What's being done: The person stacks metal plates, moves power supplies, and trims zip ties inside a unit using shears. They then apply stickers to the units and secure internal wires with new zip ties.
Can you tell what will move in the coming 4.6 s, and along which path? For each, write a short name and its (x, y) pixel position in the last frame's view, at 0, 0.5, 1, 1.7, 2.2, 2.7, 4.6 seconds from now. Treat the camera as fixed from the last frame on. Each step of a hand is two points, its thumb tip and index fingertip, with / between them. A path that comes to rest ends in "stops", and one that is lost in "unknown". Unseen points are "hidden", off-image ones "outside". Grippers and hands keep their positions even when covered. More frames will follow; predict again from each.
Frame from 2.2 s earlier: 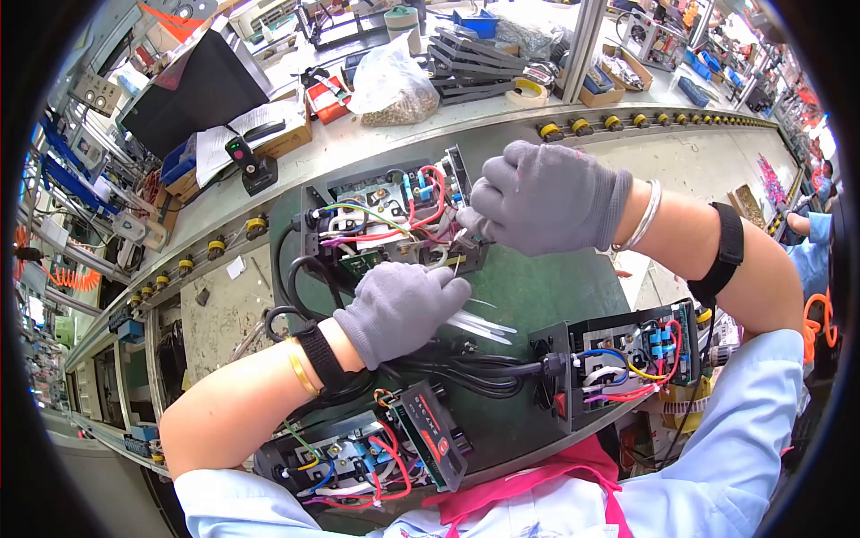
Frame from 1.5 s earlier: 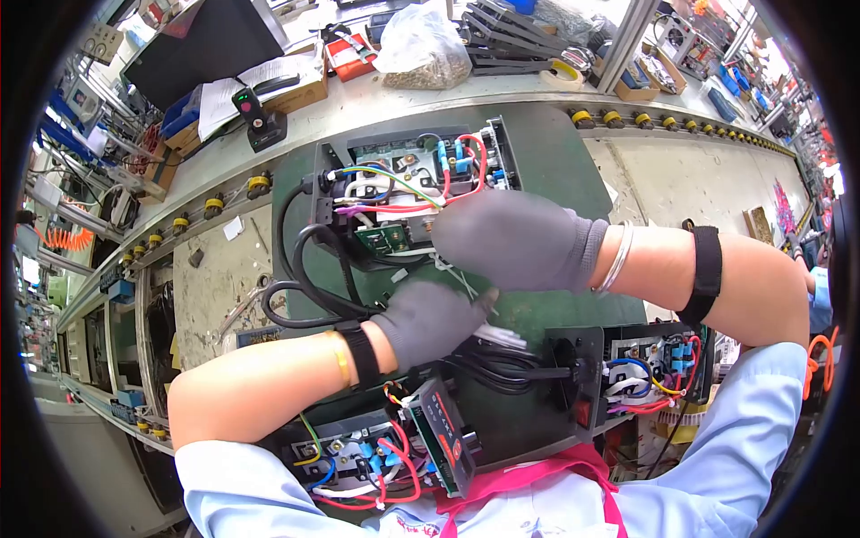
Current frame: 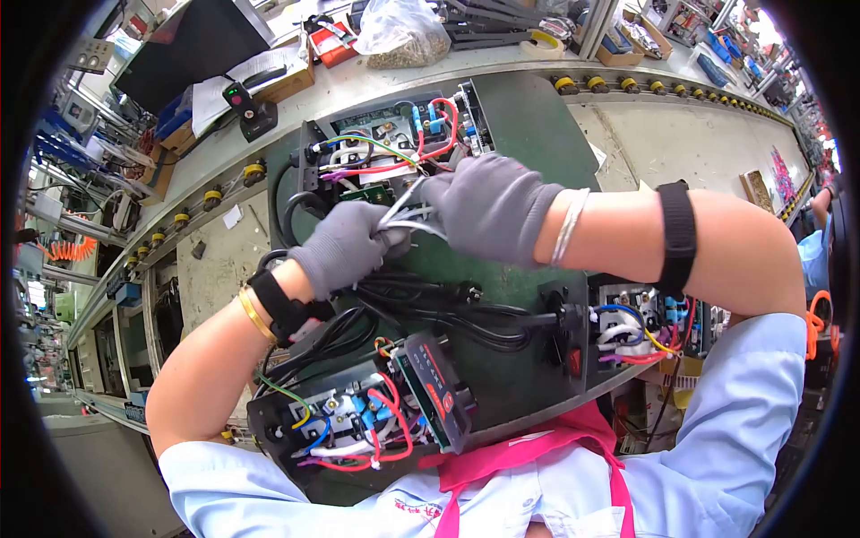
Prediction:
bunch of white zip ties: (406, 215) hidden hidden (323, 476) (295, 475) (260, 472) hidden

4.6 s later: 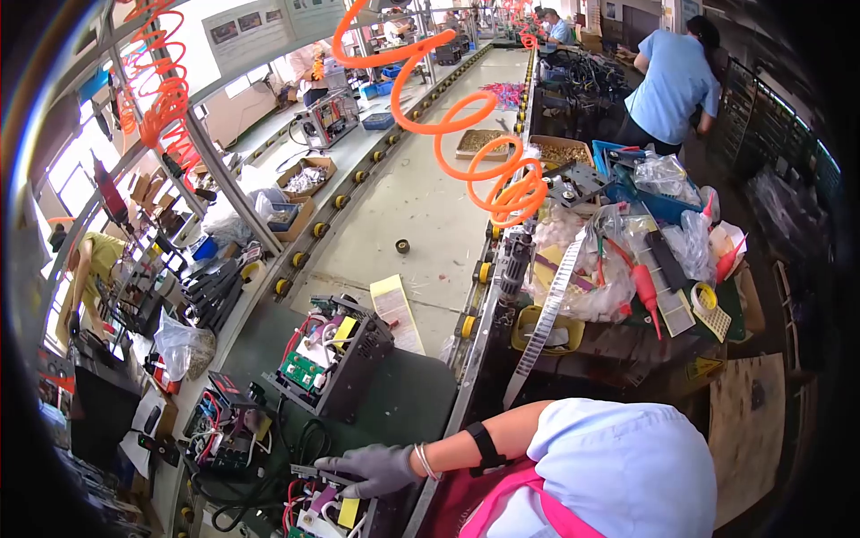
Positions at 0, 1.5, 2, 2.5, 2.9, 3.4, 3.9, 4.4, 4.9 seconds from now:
open black power supply unit: hidden (335, 506) (337, 516) (278, 485) stops
yellow sticker backing sheet: (396, 313) (396, 313) (396, 313) (395, 311) (391, 293) (353, 426) (393, 443) (434, 477) (435, 470)
silver label sticker: hidden hidden hidden hidden hidden hidden (390, 438) (421, 452) (447, 463)

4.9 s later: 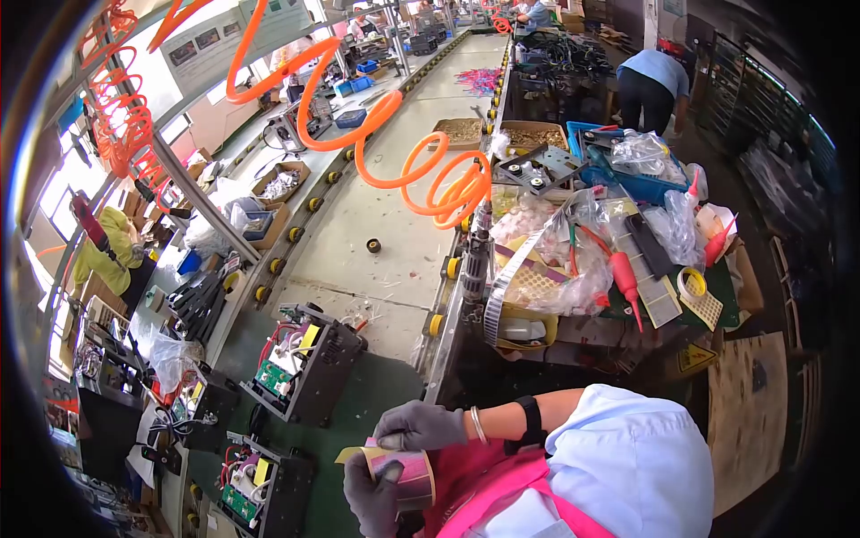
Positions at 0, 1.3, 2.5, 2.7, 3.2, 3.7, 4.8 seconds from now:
yellow sticker backing sheet: (396, 473) (420, 507) (426, 502) (425, 502) (428, 504) (397, 494) (364, 494)
silver label sticker: (407, 467) (341, 393) (337, 382) (331, 373) (328, 381) hidden hidden
left hand: (397, 465)/(366, 448) (364, 470)/(376, 465) (377, 469)/(380, 462) (378, 468)/(382, 462) (380, 470)/(383, 464) (361, 486)/(336, 477) (368, 498)/(341, 487)
right hand: (383, 443)/(378, 439) (343, 387)/(340, 387) (330, 374)/(334, 371) (334, 380)/(350, 371) (345, 396)/(344, 394) (373, 483)/(352, 483) (358, 488)/(338, 480)

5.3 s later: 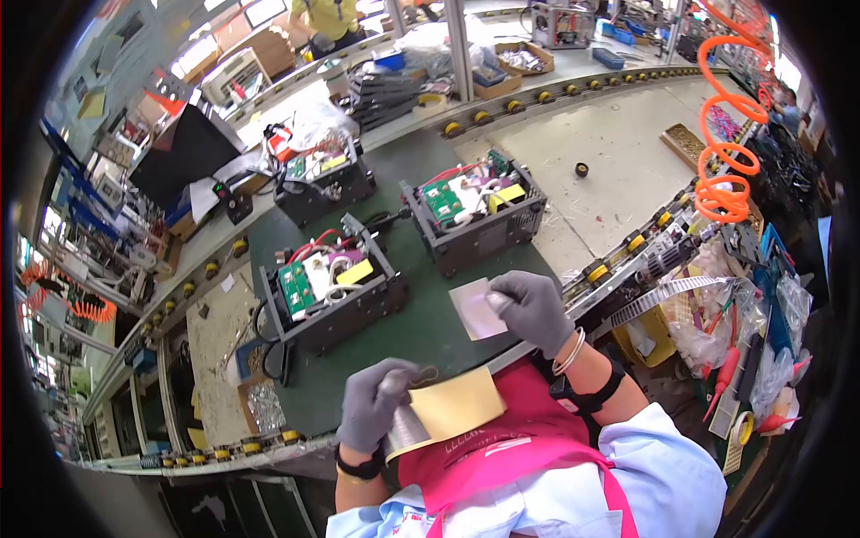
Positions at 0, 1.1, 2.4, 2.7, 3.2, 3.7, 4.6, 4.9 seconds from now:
yellow sticker backing sheet: (447, 409) (403, 444) (403, 442) (405, 443) (419, 437) (350, 411) (432, 380) (424, 376)
silver label sticker: (478, 309) (353, 328) (343, 328) (347, 323) (347, 323) hidden hidden hidden
silver label sticker: hidden hidden hidden hidden (410, 449) (425, 438) (454, 413) (447, 412)
left hand: (403, 369)/(417, 373) (343, 401)/(369, 400) (347, 401)/(370, 399) (350, 404)/(367, 399) (395, 464)/(397, 441) (333, 444)/(321, 424) (442, 402)/(428, 386) (431, 396)/(415, 384)
right hand: (493, 296)/(487, 292) (355, 326)/(359, 322) (347, 341)/(344, 335) (366, 352)/(366, 349) (428, 399)/(412, 385) (465, 347)/(459, 341) (444, 398)/(432, 374) (444, 398)/(422, 367)

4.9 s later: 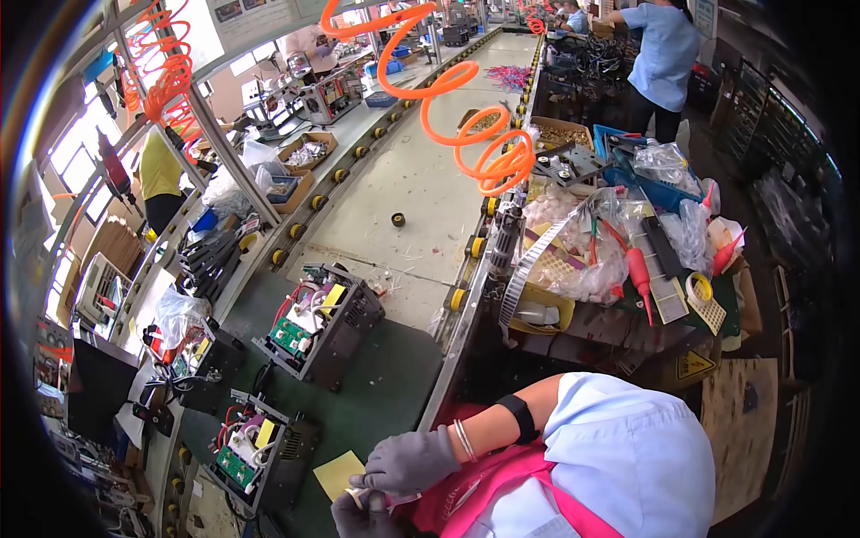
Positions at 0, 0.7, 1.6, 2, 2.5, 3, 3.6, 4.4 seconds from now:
open black power supply unit: (204, 363) (204, 363) (204, 363) (204, 363) (204, 363) (204, 363) (204, 363) (239, 339)
open black power supply unit: (259, 452) (259, 452) (259, 452) (259, 452) (262, 449) (286, 520) outside outside
open black power supply unit: (320, 323) (320, 323) (320, 323) (320, 323) (320, 318) (331, 400) (357, 472) (357, 472)
yellow sticker backing sheet: (356, 482) (363, 487) (423, 495) (354, 486) (328, 469) (364, 529) outside outside
silver label sticker: (396, 496) (390, 500) (369, 469) (298, 377) (263, 370) (272, 462) (191, 376) hidden
left hand: (374, 493)/(357, 491) (367, 502)/(329, 493) (376, 511)/(377, 486) (273, 500)/(265, 485) (273, 486)/(258, 485) outside outside outside
right hand: (384, 488)/(348, 477) (358, 464)/(354, 458) (370, 466)/(367, 463) (333, 394)/(305, 370) (313, 379)/(265, 360) (349, 487)/(282, 475) (239, 407)/(184, 373) (252, 311)/(212, 296)

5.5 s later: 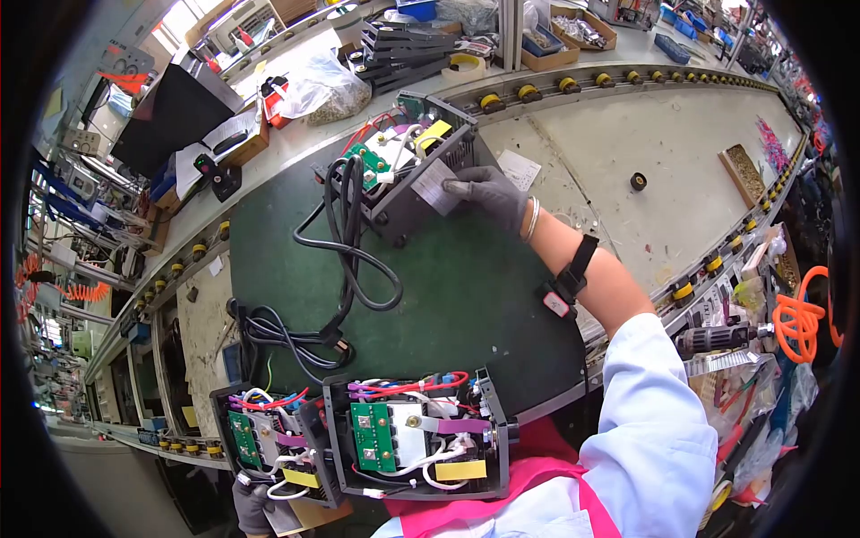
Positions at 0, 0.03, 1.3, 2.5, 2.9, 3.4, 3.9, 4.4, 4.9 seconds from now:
open black power supply unit: (278, 444) (279, 443) (276, 447) (273, 443) (286, 420) (294, 408) (309, 366) stops
open black power supply unit: (417, 433) (417, 433) (417, 433) (417, 433) (417, 433) (451, 357) (447, 252) stops
yellow sticker backing sheet: (316, 515) (316, 515) (318, 515) (314, 513) (328, 502) (343, 497) (329, 488) (552, 383) (590, 465)
left hand: (264, 483)/(262, 476) (264, 483)/(263, 476) (262, 484)/(259, 477) (271, 484)/(266, 475) (298, 478)/(279, 463) (326, 461)/(310, 451) (351, 449)/(314, 418) (537, 494)/(527, 467) (575, 459)/(593, 433)
right hand: (447, 185)/(440, 188) (445, 185)/(439, 189) (445, 183)/(442, 187) (459, 192)/(458, 195) (518, 425)/(497, 395) (505, 419)/(481, 414) (495, 399)/(486, 381) (548, 440)/(551, 432) (620, 445)/(649, 431)

